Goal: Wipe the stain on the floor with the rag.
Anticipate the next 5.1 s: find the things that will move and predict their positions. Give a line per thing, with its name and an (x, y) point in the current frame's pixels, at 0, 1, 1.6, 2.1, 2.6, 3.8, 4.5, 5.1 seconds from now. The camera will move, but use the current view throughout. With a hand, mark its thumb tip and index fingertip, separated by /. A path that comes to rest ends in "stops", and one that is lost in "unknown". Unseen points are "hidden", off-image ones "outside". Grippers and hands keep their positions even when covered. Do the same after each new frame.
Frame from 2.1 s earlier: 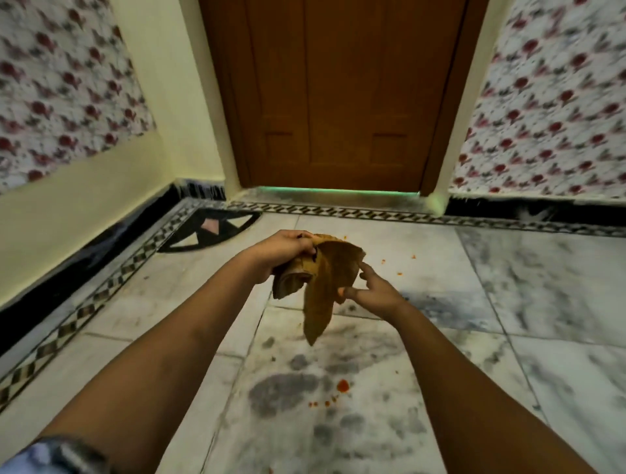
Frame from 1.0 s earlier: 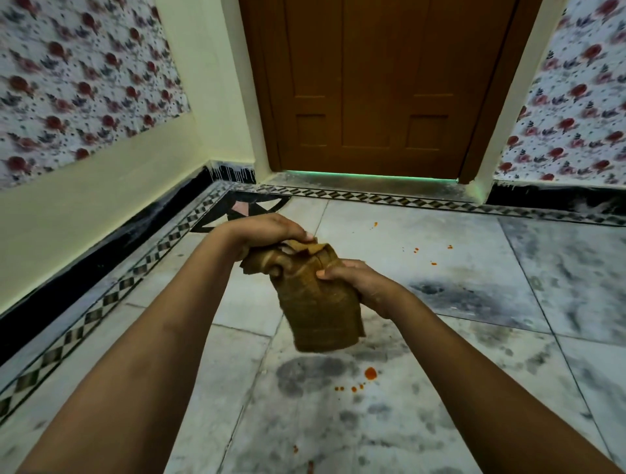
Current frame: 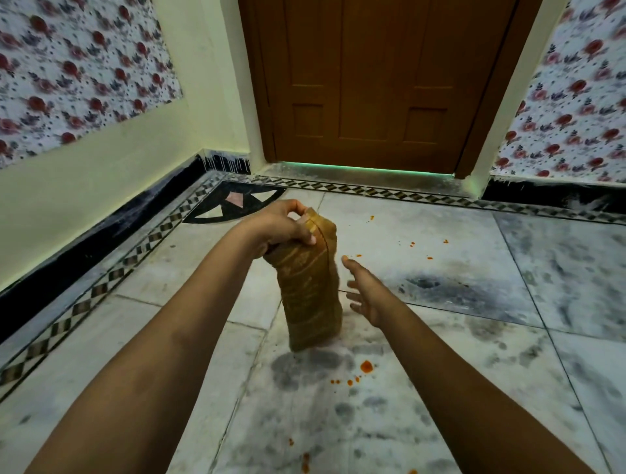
mustard-brown rag: (309, 279) (327, 262) (346, 246) (294, 266) (332, 262) (348, 251) (338, 239) (357, 229)
left hand: (318, 238)/(312, 214) (315, 254)/(305, 227) (323, 244)/(332, 250) (282, 246)/(283, 247) (331, 252)/(319, 251) (362, 259)/(360, 245) (347, 243)/(346, 231) (367, 234)/(367, 222)
right hand: (341, 258)/(341, 270) (341, 238)/(318, 245) (378, 224)/(326, 247) (395, 302)/(396, 304) (380, 287)/(392, 274) (385, 277)/(400, 265) stops

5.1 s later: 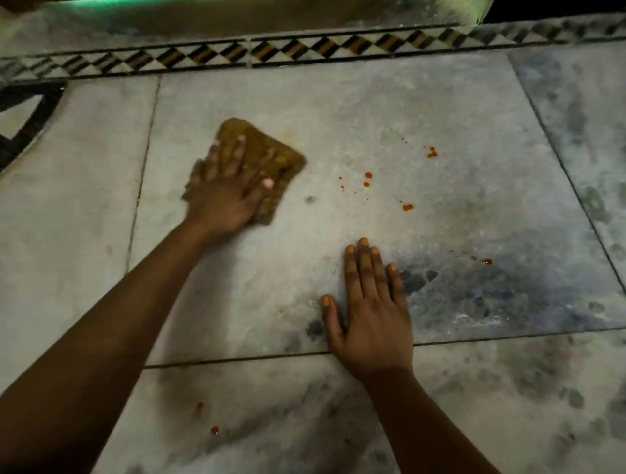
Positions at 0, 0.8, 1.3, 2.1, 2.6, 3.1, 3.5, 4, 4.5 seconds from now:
mustard-brown rag: (246, 170) (262, 163) (280, 175) (362, 224) (395, 234) (383, 201) (369, 124) (368, 126) (370, 149)
left hand: (270, 177)/(265, 143) (296, 159)/(269, 135) (317, 164)/(271, 145) (391, 232)/(388, 192) (424, 253)/(422, 212) (409, 216)/(406, 177) (397, 113)/(377, 96) (403, 126)/(385, 100) (404, 148)/(389, 122)
right hand: (328, 293)/(354, 247) (329, 296)/(353, 245) (486, 306)/(530, 254) (468, 304)/(510, 257) stops

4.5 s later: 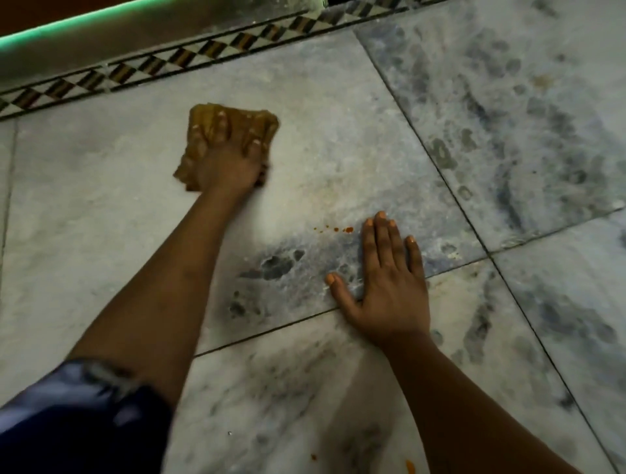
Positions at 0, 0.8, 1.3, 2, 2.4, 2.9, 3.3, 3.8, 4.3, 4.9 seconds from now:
mustard-brown rag: (228, 147) (303, 217) (318, 190) (308, 255) (190, 267) (94, 291) (86, 360) outside outside outside
left hand: (257, 139)/(243, 117) (339, 230)/(332, 192) (355, 197)/(346, 164) (339, 271)/(335, 227) (223, 268)/(203, 234) (143, 281)/(111, 249) (83, 372)/(84, 317) outside outside/(40, 462) outside/(22, 445)
right hand: (334, 270)/(372, 221) (349, 270)/(387, 216) (387, 278)/(426, 226) (390, 281)/(427, 229) (313, 328)/(349, 267) (307, 328)/(345, 264) (309, 320)/(344, 270) outside/(259, 446) outside/(291, 443) outside/(300, 441)

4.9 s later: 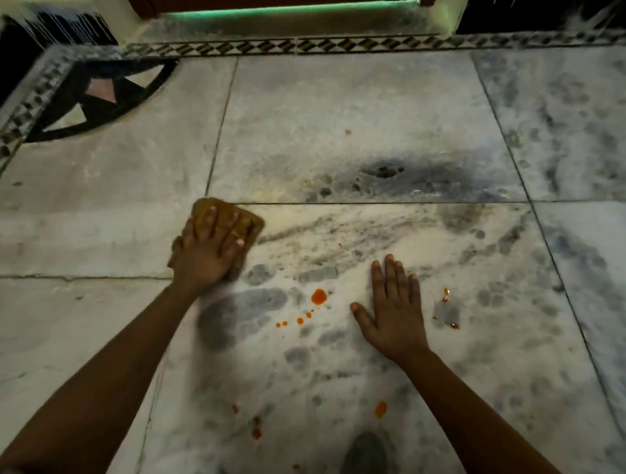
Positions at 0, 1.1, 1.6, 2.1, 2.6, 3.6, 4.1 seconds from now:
mustard-brown rag: (217, 237) (240, 280) (242, 304) (260, 319) (272, 324) (286, 252) (329, 224)
left hand: (241, 240)/(230, 213) (267, 287)/(255, 253) (264, 321)/(260, 280) (284, 343)/(283, 304) (297, 352)/(297, 313) (313, 265)/(306, 238) (357, 235)/(354, 208)
right hand: (354, 295)/(378, 267) (359, 324)/(385, 279) (366, 338)/(388, 306) (362, 351)/(379, 301) (369, 350)/(386, 300) (367, 353)/(386, 308) (433, 346)/(466, 308)

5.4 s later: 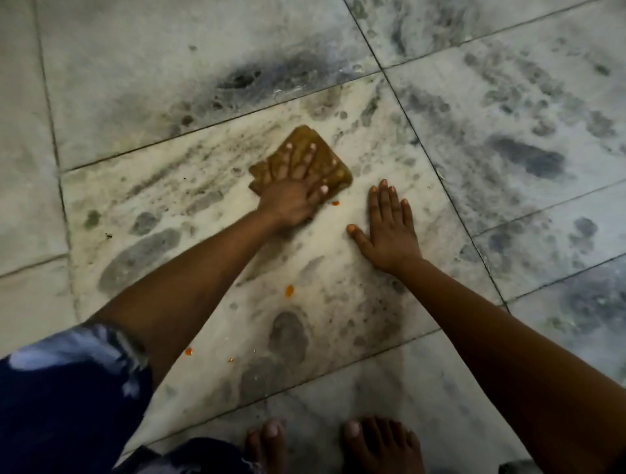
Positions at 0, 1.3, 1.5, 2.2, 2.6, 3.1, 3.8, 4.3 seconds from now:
mustard-brown rag: (300, 170) (298, 163) (324, 166) (381, 245) (372, 209) (353, 184) (296, 277) (248, 212)
left hand: (328, 188)/(330, 161) (325, 177)/(323, 150) (357, 178)/(350, 149) (404, 278)/(409, 244) (401, 233)/(402, 200) (381, 205)/(381, 175) (320, 311)/(328, 278) (279, 231)/(272, 204)
right hand: (351, 225)/(374, 185) (366, 227)/(384, 188) (384, 231)/(401, 193) (436, 268)/(456, 234) (441, 266)/(458, 234) (420, 259)/(435, 226) (363, 268)/(369, 232) (363, 270)/(368, 232)

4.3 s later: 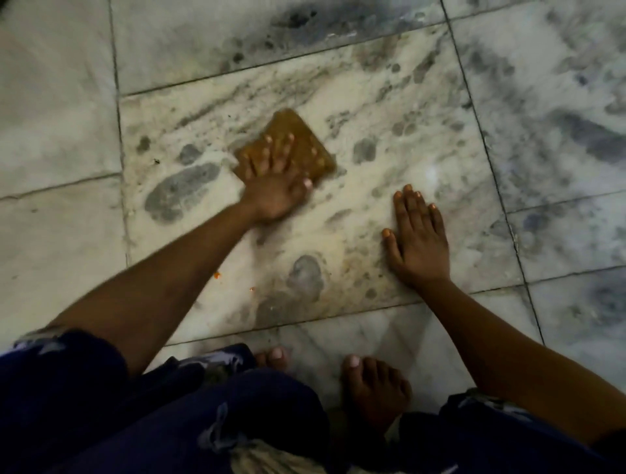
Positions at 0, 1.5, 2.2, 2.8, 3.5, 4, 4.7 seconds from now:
mustard-brown rag: (285, 156) (218, 286) (149, 231) (155, 206) (173, 128) (198, 163) (209, 178)
left hand: (312, 179)/(309, 152) (226, 313)/(238, 284) (173, 236)/(164, 214) (180, 221)/(171, 196) (200, 135)/(190, 112) (220, 185)/(215, 159) (231, 206)/(228, 175)
right hand: (387, 228)/(399, 194) (333, 224)/(340, 187) (310, 220)/(316, 182) (312, 220)/(315, 183) (315, 217)/(316, 183) (328, 212)/(332, 177) (334, 213)/(341, 178)

